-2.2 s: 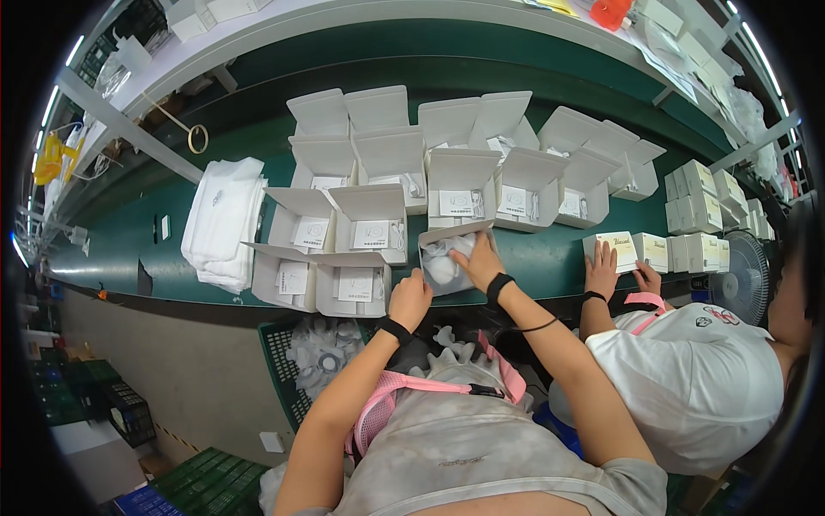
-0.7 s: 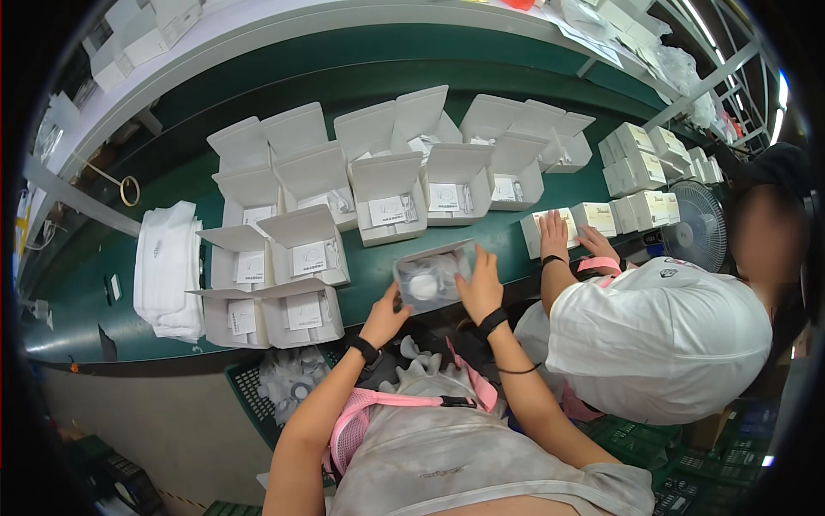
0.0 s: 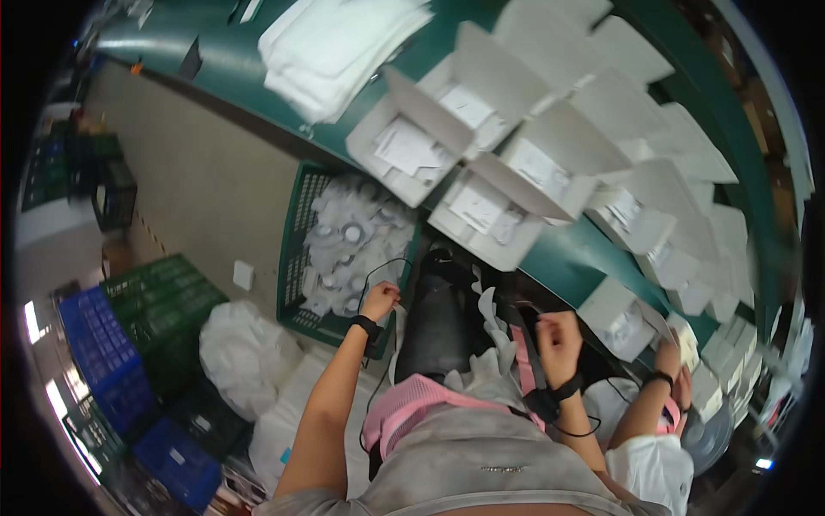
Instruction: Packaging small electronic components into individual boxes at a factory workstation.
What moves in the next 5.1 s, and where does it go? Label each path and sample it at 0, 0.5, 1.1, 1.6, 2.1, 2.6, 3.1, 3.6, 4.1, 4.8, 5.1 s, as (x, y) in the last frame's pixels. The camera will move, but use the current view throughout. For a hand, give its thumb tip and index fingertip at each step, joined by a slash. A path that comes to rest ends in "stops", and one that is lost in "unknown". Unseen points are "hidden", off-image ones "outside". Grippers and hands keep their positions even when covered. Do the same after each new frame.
round device in white sleeve: hidden (380, 245) (380, 226) (351, 286) (454, 356) (488, 387) (550, 320) (539, 338) (525, 365) (514, 347) (496, 332)
left hand: (397, 293)/(401, 295) (385, 253)/(388, 253) (394, 236)/(390, 235) (373, 333)/(360, 331) (464, 415)/(440, 414) (558, 425)/(536, 426) (498, 350)/(488, 261) (498, 397)/(522, 321) (479, 403)/(512, 397) (488, 384)/(507, 381) (471, 368)/(486, 316)
right hand: (545, 323)/(545, 319) (469, 348)/(467, 339) (464, 348)/(461, 338) (430, 328)/(424, 293) (461, 375)/(421, 329) (501, 411)/(495, 324) (615, 328)/(596, 308) (631, 329)/(598, 332) (585, 335)/(569, 322) (542, 399)/(566, 370) (574, 386)/(609, 337)

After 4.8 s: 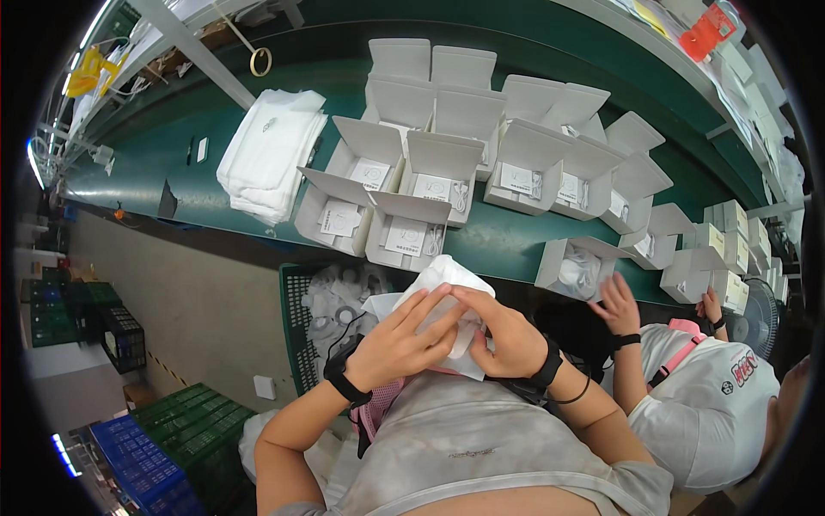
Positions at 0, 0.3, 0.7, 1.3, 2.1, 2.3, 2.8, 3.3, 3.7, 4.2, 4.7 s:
white cardboard box: (407, 232) (407, 232) (407, 232) (422, 239) (479, 247) (478, 247) (479, 246) (477, 250) (489, 259) (516, 246) (516, 246)
round device in white sleeve: (441, 303) (437, 305) (451, 289) (533, 280) (474, 253) (470, 256) (474, 254) (476, 256) (486, 264) (514, 253) (514, 253)
left hand: (435, 340)/(446, 329) (423, 337)/(414, 292) (433, 285)/(431, 263) (392, 248)/(379, 238) (453, 261)/(443, 239) (451, 261)/(440, 239) (451, 260)/(439, 239) (442, 261)/(433, 240) (454, 266)/(451, 244) (376, 331)/(382, 330) (342, 346)/(340, 350)
right hand: (481, 333)/(459, 285) (496, 307)/(501, 257) (473, 299)/(478, 262) (542, 290)/(563, 268) (480, 251)/(503, 227) (476, 250)/(504, 227) (495, 267)/(499, 252) (515, 271)/(525, 252) (516, 283)/(521, 276) (526, 332)/(525, 330) (445, 342)/(445, 338)

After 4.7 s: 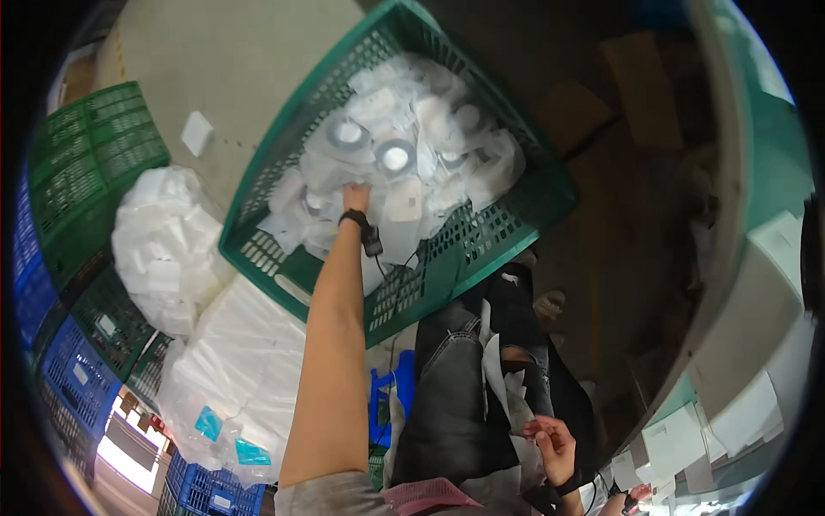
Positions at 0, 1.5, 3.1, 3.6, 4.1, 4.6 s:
white cardboard box: (654, 498) (654, 498) (654, 498) (651, 481) (651, 473) (649, 471)
round device in white sleeve: (346, 193) outside outside (648, 494) (641, 468) (634, 456)
left hand: (363, 179)/(356, 180) outside outside (646, 474)/(666, 466) (648, 468)/(660, 462) (653, 479)/(668, 474)
right hand: (538, 432)/(538, 417) outside outside (635, 499)/(652, 504) (644, 465)/(660, 472) (638, 460)/(648, 452)

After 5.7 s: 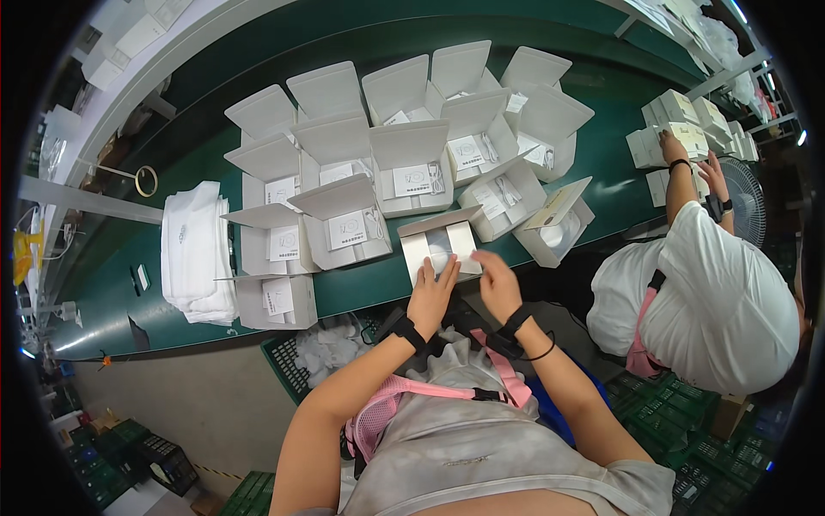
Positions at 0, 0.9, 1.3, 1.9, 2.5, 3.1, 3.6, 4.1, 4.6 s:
white cardboard box: (440, 248) (436, 263) (435, 258) (436, 256) (436, 256) (432, 253) (459, 273) (564, 270) (581, 209)
left hand: (441, 289)/(455, 260) (432, 298)/(442, 271) (429, 292)/(439, 265) (427, 287)/(438, 262) (427, 289)/(437, 265) (419, 288)/(429, 263) (428, 313)/(430, 298) (400, 347)/(399, 348) (401, 401)/(406, 400)
right hand: (486, 275)/(477, 255) (471, 293)/(462, 279) (469, 284)/(461, 264) (469, 278)/(463, 264) (471, 282)/(461, 266) (460, 270)/(462, 264) (466, 291)/(465, 282) (574, 287)/(563, 284) (527, 291)/(526, 291)

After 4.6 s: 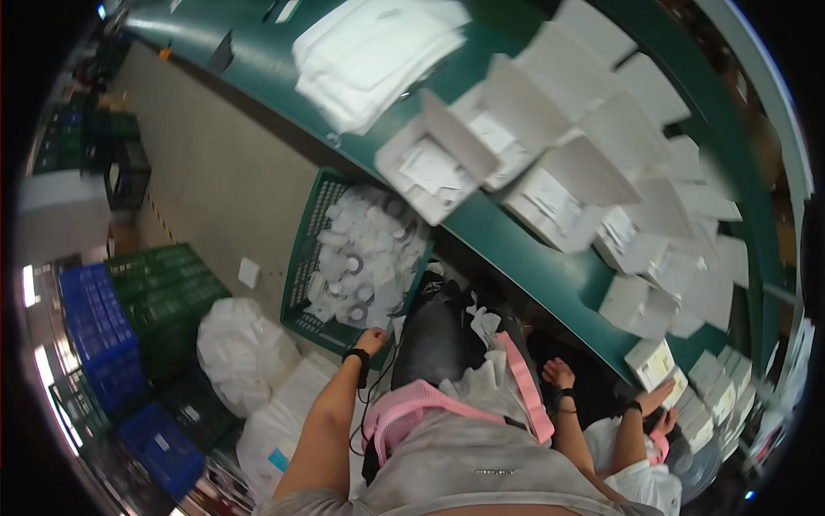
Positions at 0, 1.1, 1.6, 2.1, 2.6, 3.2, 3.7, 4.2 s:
round device in white sleeve: hidden (389, 237) (387, 296) (498, 384) (561, 374) (638, 342) (631, 293) (627, 289)
left hand: (384, 334)/(386, 335) (398, 246)/(394, 244) (381, 319)/(379, 314) (505, 356)/(507, 351) (549, 320)/(549, 330) (546, 322)/(544, 317) (336, 279)/(339, 279) (335, 332)/(337, 330)
right hand: (558, 360)/(555, 357) (495, 345)/(495, 343) (435, 330)/(415, 292) (492, 395)/(514, 352) (557, 379)/(560, 354) (642, 361)/(660, 358) (633, 302)/(649, 306) (637, 303)/(656, 298)

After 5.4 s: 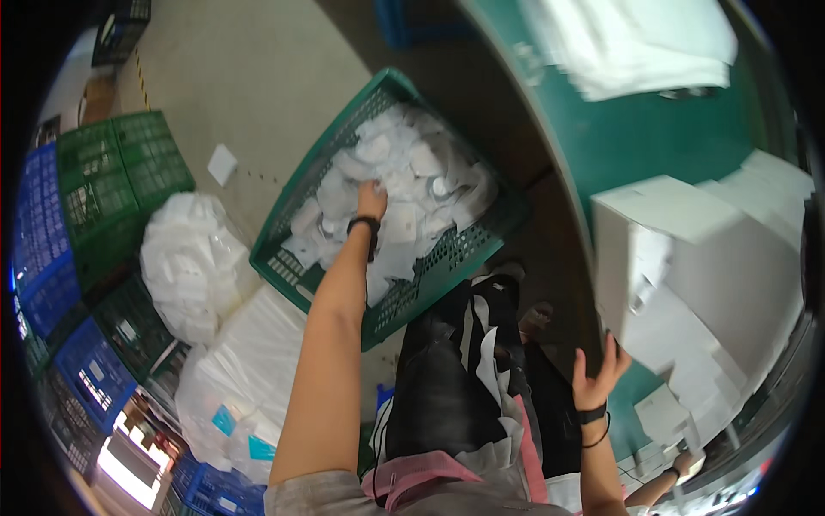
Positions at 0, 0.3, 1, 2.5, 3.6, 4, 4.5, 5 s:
white cardboard box: (715, 352) (715, 352) (715, 352) (715, 352) (715, 352) (716, 352) (670, 386) (663, 373)
round device in white sleeve: hidden (382, 136) (403, 217) (628, 497) (615, 494) (615, 454) (657, 448) (653, 371)
left hand: (383, 189)/(377, 181) (393, 150)/(390, 134) (389, 231)/(378, 217) (612, 467)/(607, 441) outside/(633, 474) (658, 395)/(690, 366) (614, 407)/(627, 399) (641, 369)/(660, 342)
right hand: (584, 355)/(611, 335) (597, 358)/(628, 354) (586, 353)/(614, 346) outside outside/(652, 483) (603, 471)/(615, 457) (639, 460)/(659, 458) (647, 377)/(675, 378)

